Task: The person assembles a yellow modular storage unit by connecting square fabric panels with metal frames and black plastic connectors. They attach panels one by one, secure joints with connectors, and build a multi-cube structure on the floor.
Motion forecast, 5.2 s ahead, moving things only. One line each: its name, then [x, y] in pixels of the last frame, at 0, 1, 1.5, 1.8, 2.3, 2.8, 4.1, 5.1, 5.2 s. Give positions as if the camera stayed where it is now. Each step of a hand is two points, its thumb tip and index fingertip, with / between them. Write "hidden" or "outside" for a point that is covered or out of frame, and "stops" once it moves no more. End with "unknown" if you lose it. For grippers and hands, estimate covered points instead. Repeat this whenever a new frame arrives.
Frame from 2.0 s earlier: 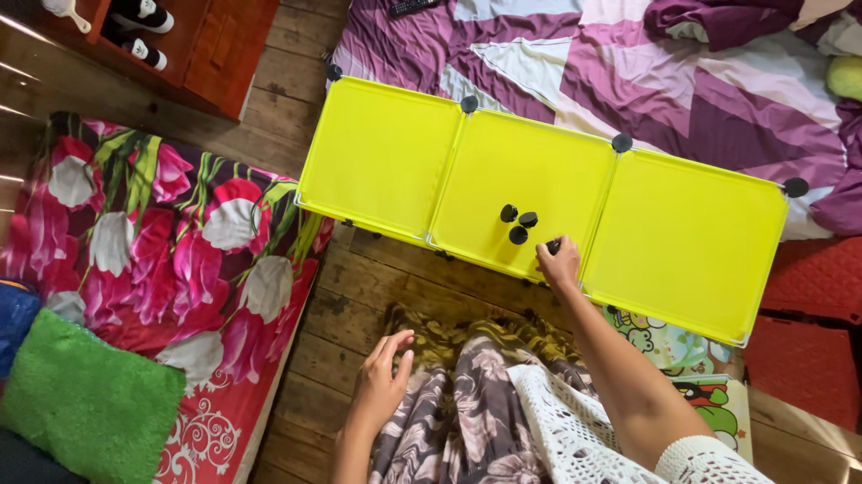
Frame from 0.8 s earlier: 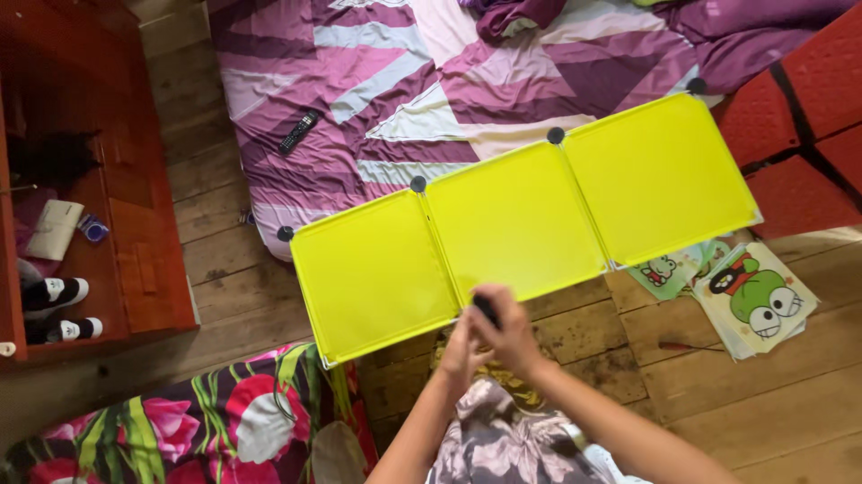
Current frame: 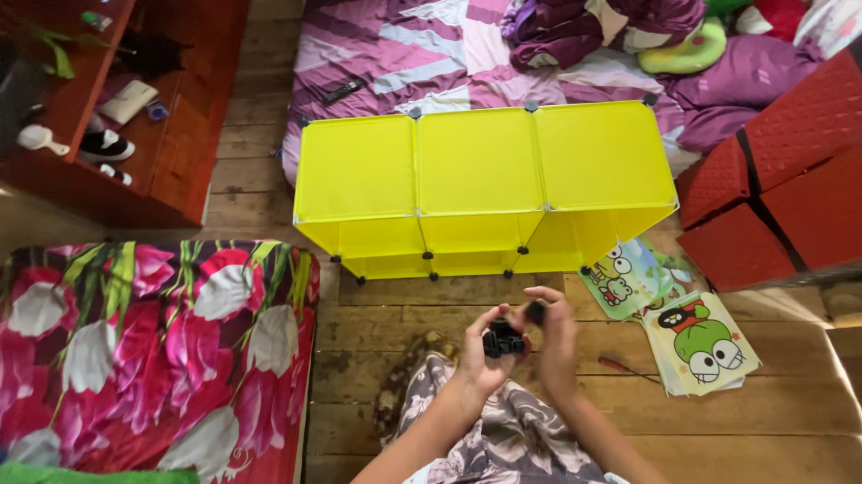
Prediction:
black round connector: [535, 312] [565, 345] [565, 343] [562, 322] [536, 286] [527, 279] [559, 241] [552, 228] [552, 229]
black round connector: [501, 332] [530, 356] [524, 348] [521, 320] [511, 289] [505, 286] [522, 244] [533, 239] [532, 238]
black round connector: [501, 347] [518, 358] [508, 359] [506, 337] [504, 310] [499, 294] [518, 258] [530, 253] [528, 252]
left hand: [494, 307]/[503, 307] [554, 359]/[556, 351] [555, 357]/[545, 337] [547, 332]/[546, 308] [530, 291]/[528, 273] [523, 285]/[523, 269] [537, 240]/[535, 228] [548, 242]/[548, 226] [549, 243]/[547, 226]
right hand: [551, 304]/[528, 294] [578, 344]/[562, 323] [578, 355]/[575, 336] [578, 332]/[571, 317] [547, 293]/[544, 283] [538, 286]/[539, 276] [547, 246]/[571, 238] [546, 235]/[561, 222] [549, 238]/[562, 224]

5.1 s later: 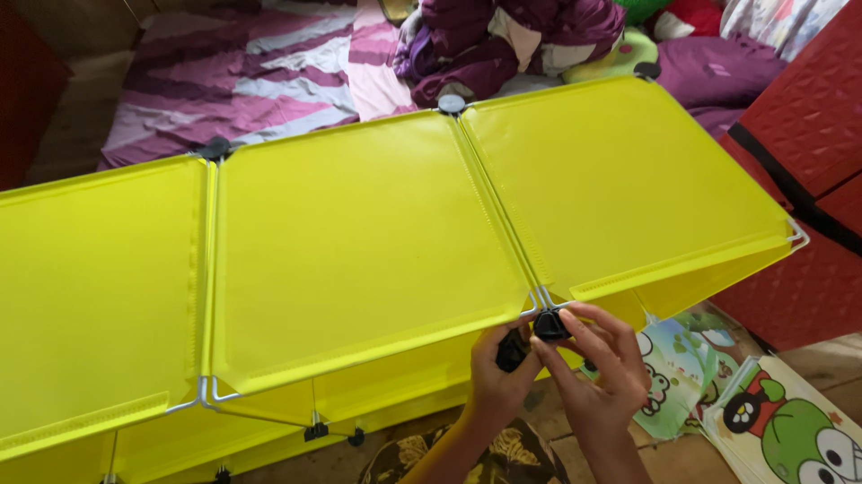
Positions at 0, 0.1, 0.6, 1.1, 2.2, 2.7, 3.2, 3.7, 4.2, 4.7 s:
black round connector: [551, 324] [551, 323] [515, 336] [494, 356] [509, 324] [527, 306] [579, 308] [602, 322] [595, 324] [548, 312]
black round connector: [513, 346] [511, 344] [487, 350] [468, 367] [484, 343] [498, 348] [535, 344] [525, 345] hidden hidden
black round connector: [506, 359] [504, 358] [481, 365] hidden hidden hidden hidden hidden hidden hidden
left hand: [544, 348]/[535, 315] [546, 348]/[533, 315] [521, 350]/[508, 325] [495, 365]/[485, 339] [506, 330]/[515, 342] [516, 331]/[515, 320] [528, 304]/[544, 337] [539, 317]/[549, 343] [533, 318]/[547, 354] [531, 323]/[543, 360]
right hand: [544, 339]/[568, 308] [548, 343]/[569, 310] [563, 309]/[534, 313] [540, 323]/[522, 334] [512, 337]/[518, 319] [534, 318]/[538, 297] [593, 316]/[591, 297] [618, 331]/[615, 316] [611, 335]/[611, 316] [641, 316]/[650, 274]

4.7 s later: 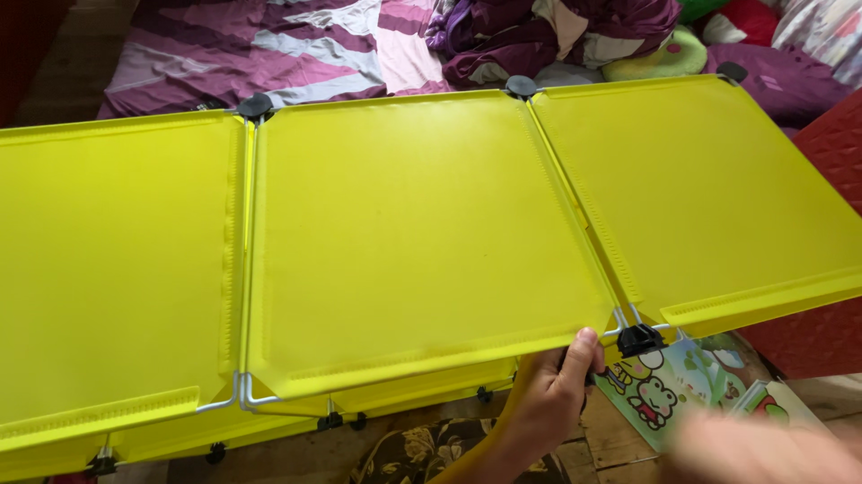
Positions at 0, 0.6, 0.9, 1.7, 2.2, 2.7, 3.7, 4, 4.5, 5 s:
black round connector: [638, 340] [638, 340] [638, 340] [628, 331] [625, 322] stops
black round connector: hidden [583, 377] [580, 370] [578, 375] [577, 377] [543, 384] [352, 443] [391, 451] outside outside
black round connector: hidden hidden hidden hidden hidden hidden [356, 466] [394, 474] outside outside
left hand: [581, 333]/[588, 374] [578, 327]/[587, 370] [575, 323]/[585, 364] [583, 328]/[587, 365] [569, 331]/[577, 371] [547, 346]/[543, 378] [340, 425]/[352, 437] [383, 436]/[394, 436] outside outside
right hand: [737, 349]/[744, 302] [774, 327]/[739, 289] [627, 322]/[643, 299] [618, 345]/[646, 312] [757, 348]/[756, 265] [698, 366]/[691, 328] [454, 410]/[450, 400] [432, 395]/[424, 375] [392, 318]/[392, 295] [368, 361]/[365, 354]

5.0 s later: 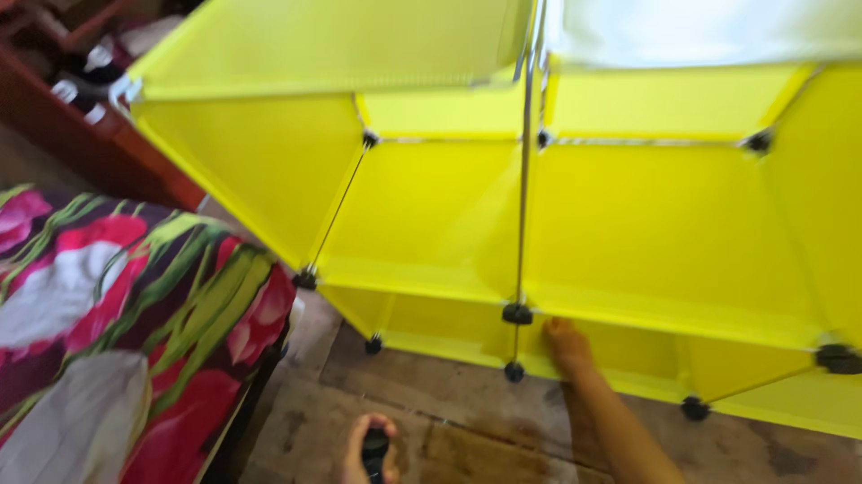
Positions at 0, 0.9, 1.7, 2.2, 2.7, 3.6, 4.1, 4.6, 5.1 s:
black round connector: [374, 442] [429, 419] [446, 325] [485, 281] [510, 298] [555, 269] [551, 220] [530, 164] [540, 178]
black round connector: [374, 469] [465, 441] [476, 382] [490, 342] [526, 341] [665, 246] [665, 246] hidden hidden
black round connector: hidden outside [560, 377] [610, 281] [617, 261] [617, 261] hidden hidden hidden
left hand: [358, 419]/[376, 419] [467, 333]/[499, 329] [413, 288]/[477, 269] [468, 281]/[498, 266] [503, 318]/[521, 290] [532, 320]/[533, 226] [526, 270]/[520, 232] [536, 226]/[522, 189] [542, 241]/[528, 195]
right hand: [541, 325]/[539, 317] outside/[553, 374] [587, 377]/[562, 329] [588, 291]/[602, 257] [530, 363]/[539, 321] [600, 331]/[590, 276] [569, 287]/[585, 259] [551, 232]/[563, 201] [570, 243]/[578, 214]

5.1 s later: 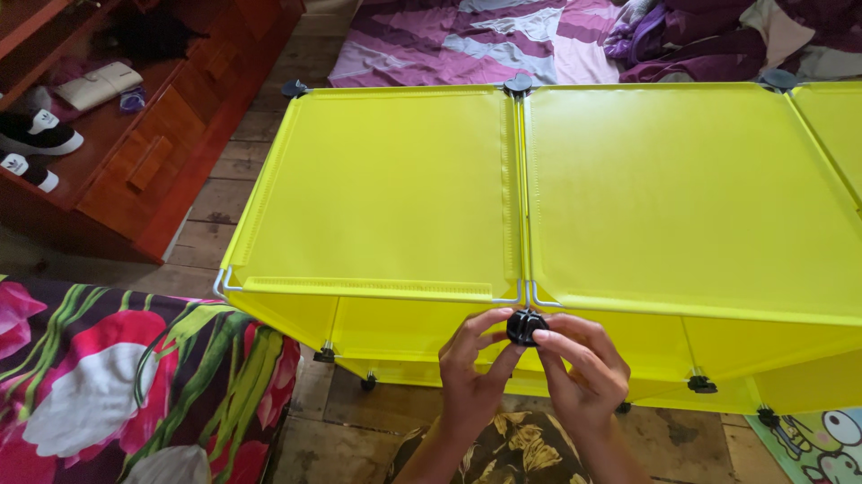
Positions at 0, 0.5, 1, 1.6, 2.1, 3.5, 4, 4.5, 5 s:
black round connector: [525, 328] [528, 318] [526, 304] [520, 312] hidden [589, 335] [568, 323] [554, 306] [520, 304]
left hand: [520, 341]/[509, 312] [523, 333]/[515, 305] [516, 312]/[509, 287] [507, 332]/[490, 294] [541, 258]/[541, 229] [554, 346]/[530, 316] [536, 338]/[521, 314] [494, 309]/[510, 295] [505, 309]/[501, 298]
right hand: [537, 340]/[544, 329] [542, 335]/[549, 314] [555, 320]/[564, 303] [561, 277]/[553, 309] [567, 280]/[568, 310] [608, 353]/[613, 333] [575, 338]/[578, 315] [562, 319]/[560, 302] [673, 408]/[713, 404]

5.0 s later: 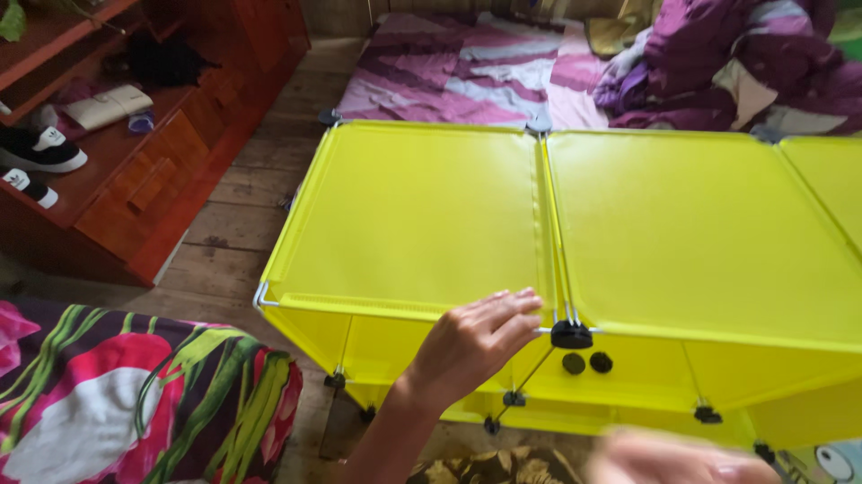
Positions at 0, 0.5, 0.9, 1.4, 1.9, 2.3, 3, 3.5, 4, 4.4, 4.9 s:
yellow square panel: [420, 218] [420, 218] [420, 218] [420, 218] [420, 218] [420, 218] [404, 343] [358, 372] [441, 219] [461, 250] [444, 257]
left hand: [534, 335]/[530, 324] [535, 330]/[528, 321] [656, 335]/[650, 296] [536, 437]/[520, 443] [424, 384]/[423, 376] [425, 383]/[425, 375] [418, 377]/[431, 416] [381, 462]/[377, 449] [381, 304]/[416, 297] [289, 117]/[306, 119] [362, 135]/[380, 159]
right hand: [717, 427]/[753, 423] [572, 377]/[584, 377] [524, 344]/[533, 328] [524, 329]/[546, 356] [506, 407]/[506, 404] [485, 402]/[478, 381] [490, 391]/[471, 379] [497, 442]/[452, 439] [490, 293]/[464, 296] [511, 342]/[501, 332] [512, 382]/[509, 369]

